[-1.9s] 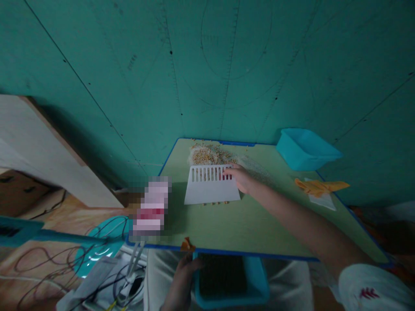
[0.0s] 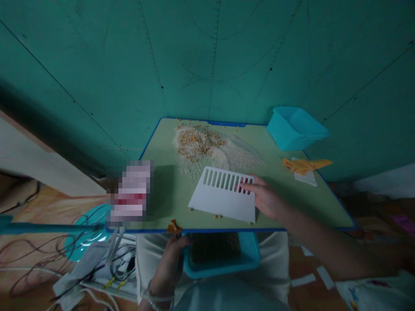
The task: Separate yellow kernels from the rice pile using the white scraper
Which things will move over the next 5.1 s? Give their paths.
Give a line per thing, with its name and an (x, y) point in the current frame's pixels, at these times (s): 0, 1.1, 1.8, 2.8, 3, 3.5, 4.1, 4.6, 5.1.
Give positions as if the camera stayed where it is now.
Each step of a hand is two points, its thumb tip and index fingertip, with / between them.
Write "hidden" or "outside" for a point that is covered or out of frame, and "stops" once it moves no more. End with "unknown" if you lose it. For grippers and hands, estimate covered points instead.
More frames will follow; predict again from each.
white slotted scraper: (226, 194) (292, 213) (272, 212) (241, 181) (232, 179) (231, 190) (211, 180) (220, 159) (212, 165)
blue tub of green beans: (220, 253) (238, 249) (221, 248) (209, 253) (200, 253) (195, 251) stops
left hand: (194, 239)/(195, 226) (215, 235)/(213, 225) (197, 238)/(196, 226) (185, 244)/(185, 232) (177, 245)/(177, 233) (173, 242)/(172, 230) (171, 246)/(170, 234) (174, 245)/(174, 233) (172, 247)/(172, 237)
right hand: (240, 185)/(241, 179) (319, 214)/(319, 209) (292, 208)/(293, 204) (257, 177)/(259, 174) (246, 172)/(249, 170) (246, 180)/(249, 175) (225, 171)/(228, 166) (232, 154)/(237, 149) (226, 156)/(230, 151)

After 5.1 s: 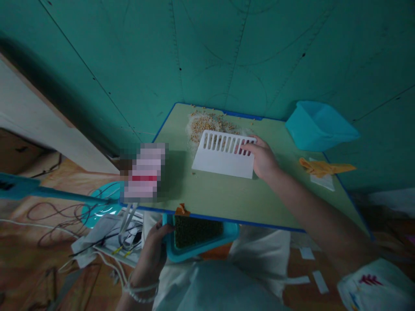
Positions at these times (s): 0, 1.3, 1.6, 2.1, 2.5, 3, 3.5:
white slotted scraper: (225, 155) (204, 170) (200, 174) (210, 170) (255, 154) (214, 176) (246, 164)
blue tub of green beans: (200, 236) (181, 233) (174, 235) (177, 235) (184, 234) (197, 238) (199, 236)
left hand: (178, 227)/(178, 218) (158, 228)/(158, 219) (149, 232)/(149, 223) (152, 232)/(155, 218) (161, 232)/(164, 218) (175, 225)/(177, 214) (176, 224)/(177, 216)
right hand: (241, 146)/(245, 142) (218, 161)/(224, 157) (211, 164)/(216, 158) (226, 161)/(230, 157) (267, 155)/(276, 153) (227, 177)/(230, 177) (259, 164)/(262, 165)

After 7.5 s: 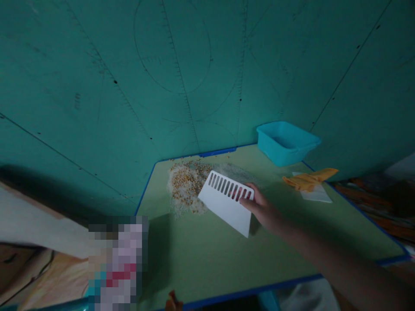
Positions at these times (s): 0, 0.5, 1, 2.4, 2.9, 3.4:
white slotted scraper: (228, 201) (229, 199) (226, 204) (220, 218) (208, 216) (207, 233)
right hand: (240, 199)/(239, 190) (242, 196)/(243, 188) (240, 201)/(239, 192) (234, 212)/(231, 203) (220, 206)/(218, 199) (217, 219)/(216, 212)

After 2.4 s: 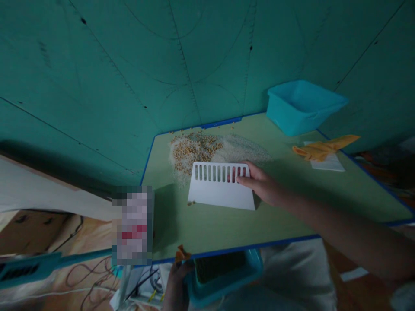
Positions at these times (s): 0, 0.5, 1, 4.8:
white slotted scraper: (221, 185) (209, 184) (209, 199) (215, 173)
blue tub of green beans: (224, 274) (219, 260) (211, 277) (220, 271)
left hand: (192, 259)/(186, 258) (188, 263)/(184, 259) (178, 282)/(177, 270) (186, 271)/(178, 271)
right hand: (236, 179)/(233, 171) (221, 174)/(220, 167) (218, 186)/(218, 179) (226, 163)/(226, 158)

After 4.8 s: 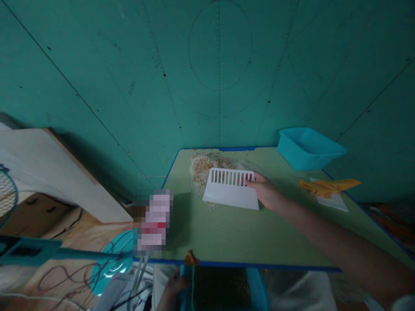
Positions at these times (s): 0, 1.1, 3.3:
white slotted scraper: (231, 188) (225, 201) (228, 183)
blue tub of green beans: (222, 289) (225, 292) (230, 297)
left hand: (189, 280)/(183, 277) (194, 281)/(195, 269) (201, 283)/(200, 276)
right hand: (242, 181)/(242, 177) (237, 192)/(235, 185) (239, 177)/(239, 172)

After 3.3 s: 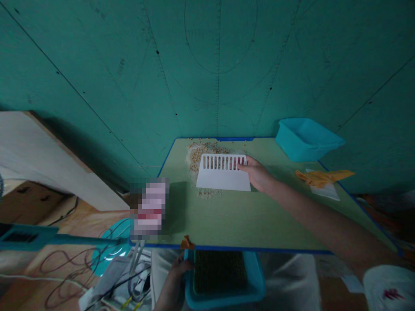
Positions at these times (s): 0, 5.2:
white slotted scraper: (224, 172) (228, 212)
right hand: (235, 166)/(235, 161) (245, 199)/(243, 197)

